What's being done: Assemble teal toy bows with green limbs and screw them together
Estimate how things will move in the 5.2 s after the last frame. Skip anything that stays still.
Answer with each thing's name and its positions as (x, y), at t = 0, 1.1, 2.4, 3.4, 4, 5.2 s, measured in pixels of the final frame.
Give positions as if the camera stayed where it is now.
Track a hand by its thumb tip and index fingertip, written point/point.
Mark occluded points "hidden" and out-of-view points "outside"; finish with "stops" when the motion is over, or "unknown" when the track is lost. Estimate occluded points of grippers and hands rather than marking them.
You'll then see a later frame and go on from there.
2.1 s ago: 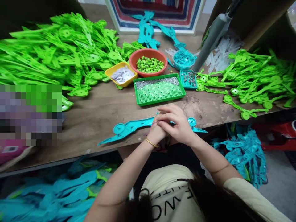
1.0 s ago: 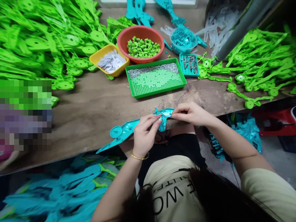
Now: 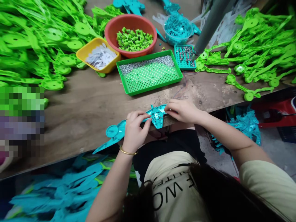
left hand: (151, 118)/(151, 117) (157, 122)/(153, 119) (157, 119)/(156, 116) (159, 116)/(161, 116) (145, 120)/(150, 117) (158, 126)/(154, 121)
right hand: (166, 112)/(165, 112) (168, 113)/(165, 115) (165, 112)/(165, 112) (159, 115)/(157, 116) (167, 110)/(168, 110) (161, 113)/(160, 112)

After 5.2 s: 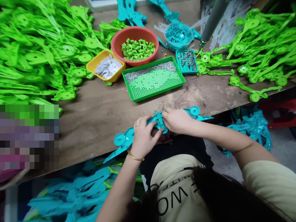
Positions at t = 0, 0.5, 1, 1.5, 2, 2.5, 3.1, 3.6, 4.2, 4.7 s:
left hand: (162, 130)/(159, 125) (161, 124)/(160, 125) (165, 123)/(164, 125) (167, 123)/(165, 121) (168, 124)/(165, 123) (167, 124)/(164, 122) (169, 124)/(166, 125) (170, 126)/(167, 126) (159, 129)/(158, 131) (157, 121)/(156, 122)
right hand: (165, 118)/(165, 117) (167, 117)/(168, 117) (171, 117)/(171, 118) (171, 117)/(172, 117) (172, 117)/(172, 117) (172, 115)/(173, 117) (172, 114)/(173, 116) (170, 115)/(171, 116) (167, 120)/(168, 122) (164, 120)/(167, 121)

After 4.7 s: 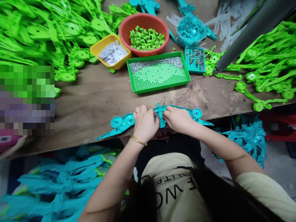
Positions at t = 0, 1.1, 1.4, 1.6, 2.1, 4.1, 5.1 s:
teal toy bow body: (160, 114) (159, 116) (159, 116) (159, 117) (159, 117) (176, 105) (178, 103)
left hand: (156, 117)/(155, 117) (145, 113)/(147, 116) stops
right hand: (164, 116)/(166, 118) (167, 121)/(166, 119) (168, 123)/(166, 122) (166, 122)/(164, 119) (167, 125)/(167, 124) (196, 105)/(199, 89) (157, 102)/(155, 100)

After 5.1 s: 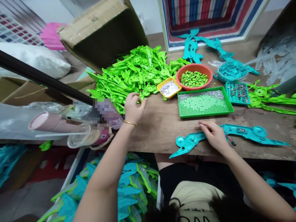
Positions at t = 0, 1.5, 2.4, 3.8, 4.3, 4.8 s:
teal toy bow body: (224, 131) (230, 134) stops
left hand: (146, 101)/(141, 105) (163, 138)/(164, 136) (165, 132)/(166, 132) (164, 131)/(165, 133) (165, 132)/(165, 133) (166, 134)/(168, 133)
right hand: (201, 126)/(198, 124) (175, 142)/(175, 138) (176, 145)/(175, 142) (175, 144)/(175, 143) stops

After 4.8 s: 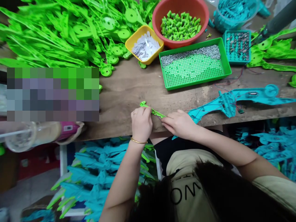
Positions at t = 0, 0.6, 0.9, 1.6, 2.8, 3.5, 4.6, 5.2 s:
green plastic bow limb: (157, 113) (159, 114) (164, 120) (164, 121) (164, 122) (164, 121) stops
left hand: (150, 113)/(153, 111) (155, 119)/(156, 110) (160, 122)/(165, 114) (160, 123)/(165, 116) (160, 122)/(164, 117) (160, 119)/(163, 119) (169, 129)/(174, 122) (171, 130)/(177, 123)
right hand: (163, 124)/(163, 123) (165, 122)/(165, 121) (168, 120)/(165, 122) (167, 118)/(167, 121) (169, 122)/(171, 122) (169, 120)/(170, 121) (180, 130)/(176, 126) (186, 117)/(187, 118)

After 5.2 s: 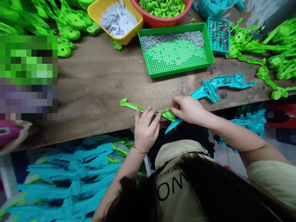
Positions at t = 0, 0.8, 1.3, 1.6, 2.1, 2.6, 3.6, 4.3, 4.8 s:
teal toy bow body: (210, 89) (210, 89) (210, 89) (212, 90) (212, 90) (212, 90) (198, 95) (210, 84) (210, 84)
green plastic bow limb: (149, 111) (147, 110) (147, 109) (150, 109) (150, 109) (149, 108) (149, 107) (148, 102) (153, 104)
left hand: (157, 122)/(163, 115) (162, 119)/(166, 114) (169, 119)/(169, 112) (186, 120)/(178, 106) (184, 120)/(178, 106) (183, 118)/(182, 105) (182, 117)/(182, 105) (176, 111)/(180, 94) (140, 111)/(139, 103)
right hand: (172, 107)/(173, 109) (175, 116)/(173, 116) (182, 114)/(178, 112) (183, 109)/(180, 107) (182, 105)/(182, 106) (189, 103)/(189, 105) (197, 94)/(197, 97) (257, 16)/(258, 18) unknown

